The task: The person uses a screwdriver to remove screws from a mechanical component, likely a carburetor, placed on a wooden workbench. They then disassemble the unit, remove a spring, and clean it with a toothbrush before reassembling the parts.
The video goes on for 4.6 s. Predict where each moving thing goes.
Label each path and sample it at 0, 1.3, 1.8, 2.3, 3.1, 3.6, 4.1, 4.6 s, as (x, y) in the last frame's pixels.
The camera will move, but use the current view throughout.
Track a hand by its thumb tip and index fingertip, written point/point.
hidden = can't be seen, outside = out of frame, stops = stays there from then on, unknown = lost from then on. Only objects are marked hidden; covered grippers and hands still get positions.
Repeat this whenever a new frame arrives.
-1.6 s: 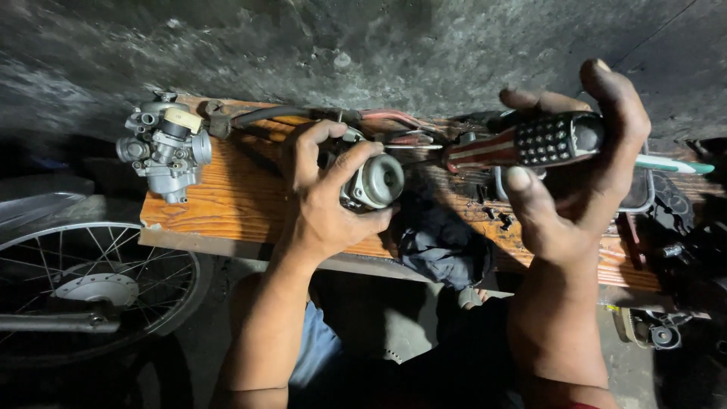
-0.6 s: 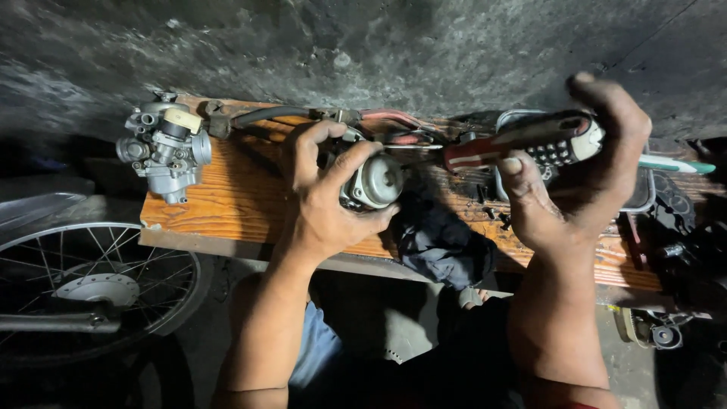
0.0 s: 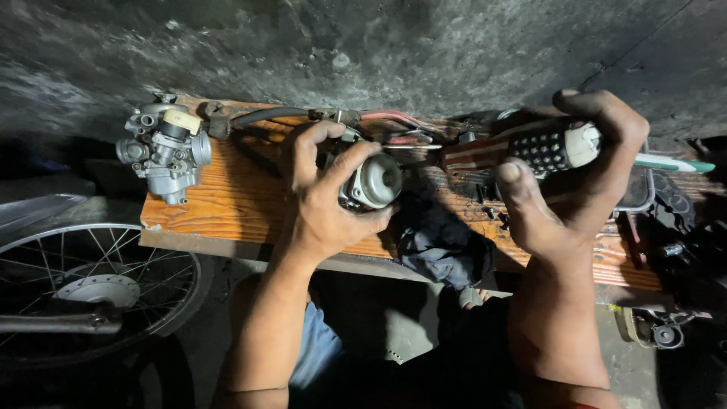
stars-and-stripes handled screwdriver: (508, 151) (504, 152) (503, 150) (500, 149) (500, 164) (481, 168) (464, 177) (451, 179)
left hand: (389, 203)/(375, 149) (396, 201)/(373, 148) (388, 203)/(373, 148) (391, 199)/(371, 149) (374, 204)/(362, 147) (377, 203)/(365, 151) (393, 206)/(363, 151) (390, 204)/(363, 153)
right hand: (511, 157)/(578, 98) (500, 168)/(571, 116) (502, 164)/(573, 113) (497, 166)/(566, 107) (517, 190)/(594, 111) (493, 180)/(561, 109) (476, 202)/(548, 132) (462, 202)/(526, 140)

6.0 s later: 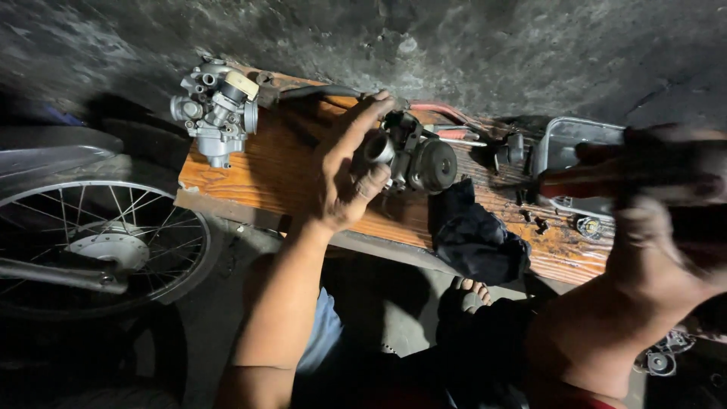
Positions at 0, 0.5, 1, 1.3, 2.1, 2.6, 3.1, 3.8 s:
stars-and-stripes handled screwdriver: (619, 176) (553, 183) (457, 212) (456, 204) hidden hidden hidden hidden
metal carburetor with round cap: (411, 157) (421, 164) (368, 159) (378, 175) (397, 188) (398, 212) (411, 186) (409, 176)
left hand: (387, 168)/(389, 102) (460, 190)/(425, 120) (397, 173)/(360, 120) (356, 183)/(359, 121) (354, 196)/(390, 142) (360, 180)/(408, 131) (366, 166)/(395, 111) (366, 146)/(389, 106)
right hand: (636, 201)/(681, 163) (520, 178)/(557, 131) (462, 243)/(454, 186) (456, 237)/(459, 175) (432, 289)/(473, 175) (399, 281)/(467, 178) (411, 248)/(476, 162) (401, 236)/(475, 154)

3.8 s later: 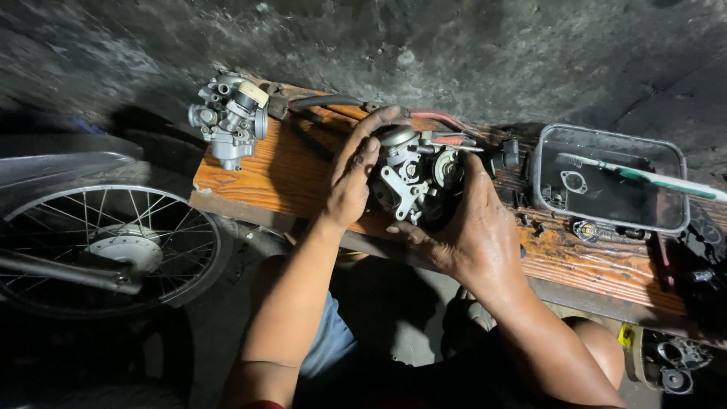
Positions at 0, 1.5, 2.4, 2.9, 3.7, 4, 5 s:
stars-and-stripes handled screwdriver: hidden hidden hidden hidden (501, 165) (517, 139) (474, 182)
metal carburetor with round cap: (411, 174) (404, 172) (402, 181) (404, 181) (401, 182) (398, 182) (418, 171)
left hand: (371, 144)/(394, 110) (398, 131)/(408, 117) (386, 190)/(427, 127) (394, 187)/(424, 128) (394, 191)/(414, 139) (388, 195)/(409, 137) (489, 202)/(490, 154)
right hand: (403, 230)/(473, 154) (409, 219)/(460, 168) (458, 229)/(469, 184) (483, 217)/(487, 181) (499, 181)/(517, 147) (514, 163)/(541, 120) (481, 192)/(492, 166)

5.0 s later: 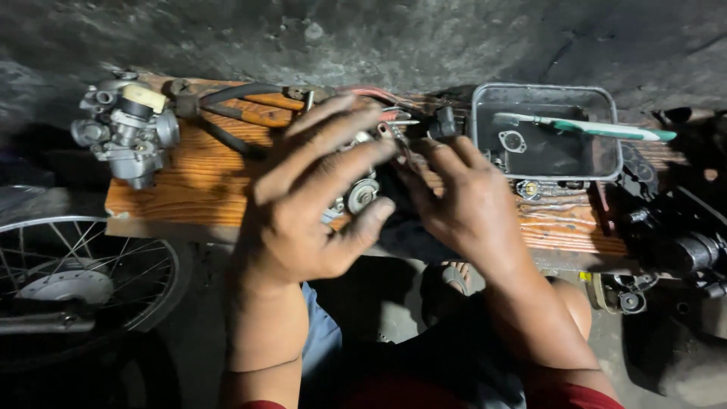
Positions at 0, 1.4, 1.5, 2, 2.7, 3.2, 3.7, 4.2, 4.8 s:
stars-and-stripes handled screwdriver: (411, 159) (400, 143) stops
dark cloth rag: (409, 227) (409, 227) (409, 227) (409, 227) (409, 227) (409, 227) (409, 227) (399, 209) (408, 179)
small diaphragm with coil spring: (530, 190) (578, 172) (580, 171) (570, 173) (438, 187) (348, 190) (356, 184) (372, 176) (403, 189)
left hand: (398, 196)/(391, 141) (547, 185)/(574, 140) (546, 197)/(573, 137) (543, 193)/(573, 148) (417, 182)/(416, 162) (331, 187)/(328, 179) (351, 188)/(347, 169) (361, 179)/(358, 158) (392, 186)/(393, 161)
right hand: (409, 175)/(415, 145) (595, 187)/(617, 172) (603, 187)/(625, 173) (587, 186)/(608, 179) (475, 201)/(484, 178) (411, 207)/(401, 173) (432, 196)/(443, 171) (415, 235)/(415, 200) (408, 188)/(413, 169)

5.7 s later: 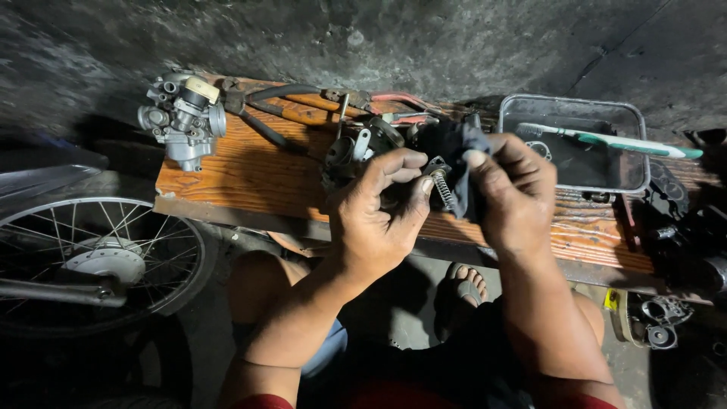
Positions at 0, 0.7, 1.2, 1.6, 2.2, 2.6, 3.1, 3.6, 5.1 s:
dark cloth rag: (459, 162) (461, 179) (458, 182) (480, 154) (459, 190) (460, 171) (441, 191) (453, 160) (487, 145)
small diaphragm with coil spring: (441, 182) (449, 201) (447, 198) (440, 187) (443, 198) (428, 186) (431, 178) (417, 172) (379, 165)
left hand: (431, 180)/(426, 159) (431, 194)/(431, 162) (433, 191)/(428, 159) (427, 188)/(411, 148) (432, 186)/(426, 158) (417, 178)/(414, 156) (416, 172)/(403, 147) (411, 171)/(418, 141) (375, 176)/(367, 150)
right hand: (474, 155)/(466, 156) (453, 173)/(451, 171) (450, 184)/(449, 180) (504, 159)/(501, 148) (454, 193)/(453, 194) (459, 171)/(455, 169) (431, 189)/(432, 176) (465, 177)/(454, 156) (489, 152)/(500, 138)

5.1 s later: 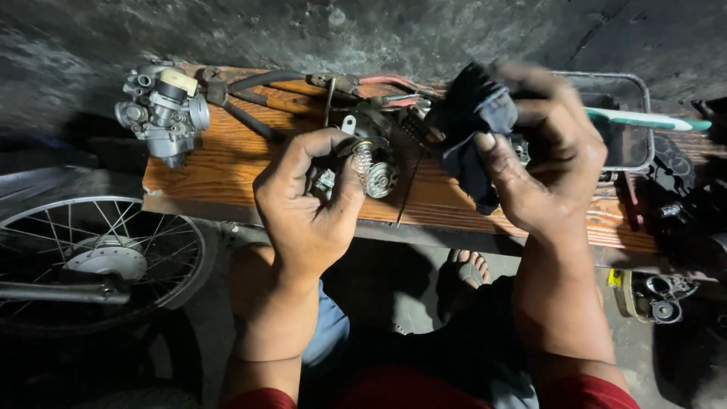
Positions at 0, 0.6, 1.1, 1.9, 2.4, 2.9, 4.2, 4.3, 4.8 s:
dark cloth rag: (475, 131) (419, 153) (407, 151) (391, 179) stops
small diaphragm with coil spring: (361, 157) (352, 158) (367, 161) (376, 165) (381, 164) (380, 161) hidden hidden (375, 159)
left hand: (358, 168)/(348, 141) (346, 166)/(337, 143) (361, 163)/(349, 142) (363, 156)/(364, 143) (368, 156)/(372, 146) (363, 174)/(368, 147) (313, 154)/(308, 126) (311, 156)/(306, 126) (322, 170)/(314, 130)
right hand: (479, 137)/(491, 122) (416, 196)/(422, 158) (407, 222)/(400, 178) (420, 171)/(424, 136) (398, 170)/(403, 162) (397, 166)/(398, 150) (393, 180)/(395, 158) (390, 178)/(393, 158) (396, 169)/(402, 157)

